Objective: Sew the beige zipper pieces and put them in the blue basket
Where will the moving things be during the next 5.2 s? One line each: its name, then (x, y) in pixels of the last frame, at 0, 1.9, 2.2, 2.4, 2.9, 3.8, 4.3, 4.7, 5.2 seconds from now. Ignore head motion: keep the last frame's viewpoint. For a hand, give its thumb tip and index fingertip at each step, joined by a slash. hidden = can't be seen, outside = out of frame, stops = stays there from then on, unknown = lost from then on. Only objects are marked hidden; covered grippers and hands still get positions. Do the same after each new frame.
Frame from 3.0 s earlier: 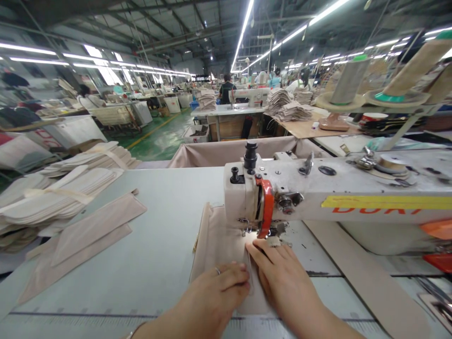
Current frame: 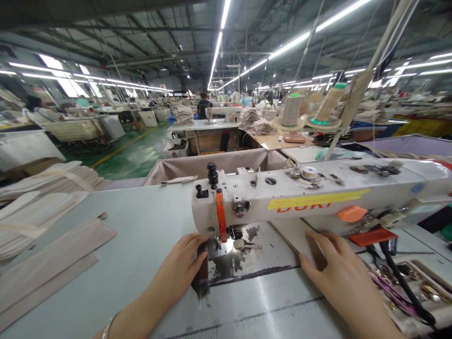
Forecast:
beige zipper pocket piece: (53, 256) (5, 282) (40, 258) (47, 236) (189, 314) (204, 299) (194, 287) (196, 280) (193, 263)
beige rounded fabric strip: (307, 243) hidden (222, 291) (225, 304) (234, 311) (237, 307) (235, 306) (235, 299) (229, 283)
left hand: (203, 252)/(209, 242) (122, 231)/(137, 224) (96, 229)/(104, 230) (11, 213)/(28, 195) (213, 254)/(213, 254) (216, 266)/(226, 260) (218, 309)/(229, 294) outside/(229, 337) (215, 314)/(228, 305)

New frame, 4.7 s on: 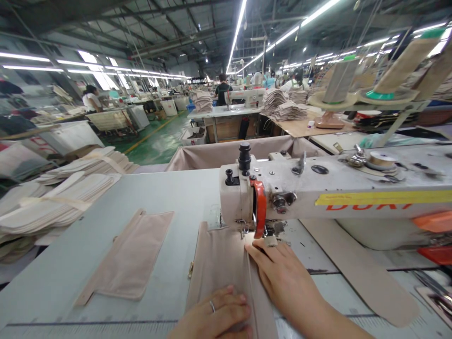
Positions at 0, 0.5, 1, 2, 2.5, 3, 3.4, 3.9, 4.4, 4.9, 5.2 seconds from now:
beige zipper pocket piece: (222, 273) (220, 255) (215, 229) (214, 209) (212, 208) (217, 159) hidden hidden hidden hidden hidden
beige rounded fabric strip: (261, 297) (258, 280) (248, 249) (242, 234) hidden hidden hidden hidden hidden hidden hidden
beige rounded fabric strip: (353, 264) (353, 264) (353, 264) (353, 264) (353, 264) (346, 247) (336, 251) (343, 250) (327, 283) (325, 277) (325, 264)
left hand: (245, 335)/(252, 330) (240, 308)/(253, 301) (238, 264)/(247, 263) (231, 234)/(241, 235) (232, 234)/(241, 236) (224, 234)/(229, 224) (226, 243)/(233, 237) (225, 243)/(234, 236) (237, 257)/(248, 248) (237, 259)/(247, 252) (238, 259)/(247, 253)
right hand: (263, 261)/(247, 247) (261, 261)/(246, 245) (260, 262)/(245, 246) (259, 258)/(246, 241) (285, 261)/(272, 256) (347, 262)/(354, 239) (332, 267)/(349, 243) (339, 258)/(352, 243) (329, 319)/(328, 286) (328, 286)/(325, 255) (339, 278)/(326, 249)

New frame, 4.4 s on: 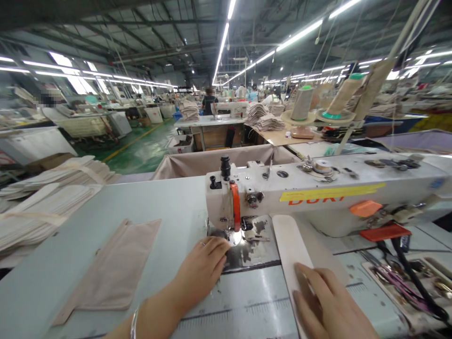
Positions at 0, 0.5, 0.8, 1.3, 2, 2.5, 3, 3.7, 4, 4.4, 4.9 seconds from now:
beige zipper pocket piece: (114, 268) (114, 268) (114, 268) (114, 268) (114, 268) (114, 268) (146, 294) (212, 293) (212, 292) (213, 290) (208, 278)
beige rounded fabric strip: (298, 268) (297, 265) (297, 254) (243, 293) (234, 291) (232, 291) (240, 292) (248, 295) (248, 296) (249, 295) (247, 292)
left hand: (224, 257)/(234, 247) (224, 258)/(233, 251) (225, 258)/(233, 252) (227, 264)/(235, 253) (225, 255)/(233, 243) (209, 249)/(222, 239) (167, 233)/(168, 233) (225, 237)/(227, 241) (223, 236)/(226, 238) (225, 254)/(233, 247) (231, 312)/(240, 300)
right hand: (301, 298)/(299, 272) (301, 272)/(298, 247) (309, 265)/(299, 241) (253, 280)/(247, 258) (254, 267)/(245, 248) (252, 264)/(245, 248) (248, 259)/(232, 248) (245, 258)/(231, 240) (244, 259)/(231, 243) (246, 260)/(232, 245) (247, 260)/(233, 247)

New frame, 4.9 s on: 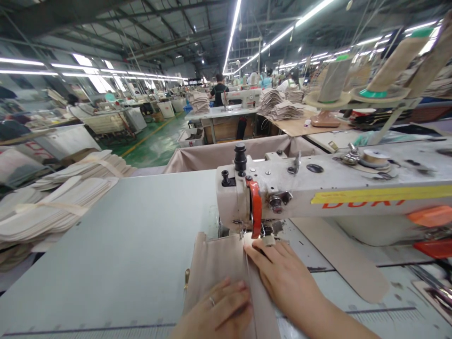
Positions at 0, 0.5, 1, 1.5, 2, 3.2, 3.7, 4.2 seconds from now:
beige zipper pocket piece: (219, 281) (221, 269) (221, 261) (218, 241) (212, 222) (213, 209) hidden hidden
beige rounded fabric strip: (263, 301) (263, 296) (263, 288) (253, 263) (247, 246) (243, 237) hidden hidden
beige rounded fabric strip: (340, 257) (340, 257) (340, 257) (340, 257) (340, 257) (340, 257) (329, 250) (255, 295)
left hand: (245, 321)/(254, 307) (252, 335)/(254, 302) (248, 311)/(255, 313) (237, 284)/(253, 280) (235, 256)/(247, 255) (229, 237)/(241, 237) unknown
right hand: (261, 263)/(246, 247) (261, 263)/(246, 249) (261, 263)/(247, 249) (259, 264)/(247, 249) (263, 263)/(245, 247) (269, 260)/(253, 252) (328, 252)/(329, 228) unknown

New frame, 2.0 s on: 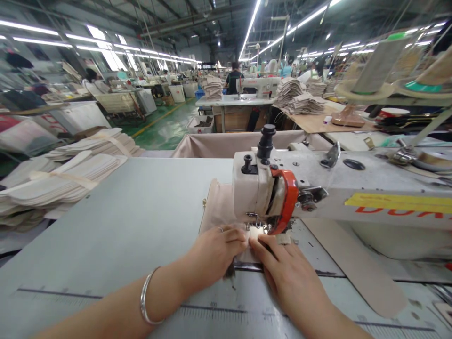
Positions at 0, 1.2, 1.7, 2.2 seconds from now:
beige zipper pocket piece: (220, 212) (219, 199) hidden hidden
beige rounded fabric strip: (253, 240) (248, 230) hidden hidden
beige rounded fabric strip: (353, 264) (353, 264) (342, 256) (258, 290)
left hand: (240, 249)/(252, 250) (234, 228)/(246, 230) unknown
right hand: (268, 259)/(251, 241) (275, 258)/(259, 247) (340, 258)/(344, 233) unknown

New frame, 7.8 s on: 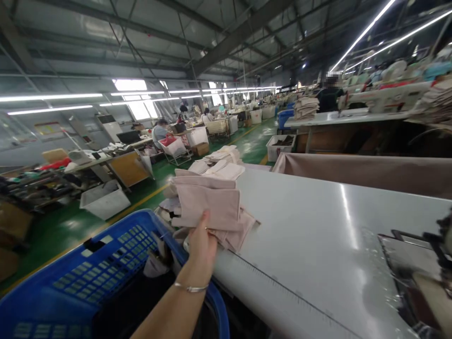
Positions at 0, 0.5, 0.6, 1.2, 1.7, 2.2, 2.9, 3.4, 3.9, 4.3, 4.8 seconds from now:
beige rounded fabric strip: (434, 306) outside outside outside outside outside outside outside outside outside outside
bunch of beige zipper pieces: (208, 205) (243, 193) (245, 195) (236, 192) stops
beige zipper pocket piece: hidden hidden hidden (382, 323) (385, 336) outside outside outside (417, 324) (420, 303) (407, 271)
left hand: (207, 211)/(202, 206) (267, 218)/(263, 207) (271, 215)/(267, 202) (325, 286)/(355, 302) (385, 268)/(386, 273) (446, 294)/(445, 300) outside outside outside outside outside

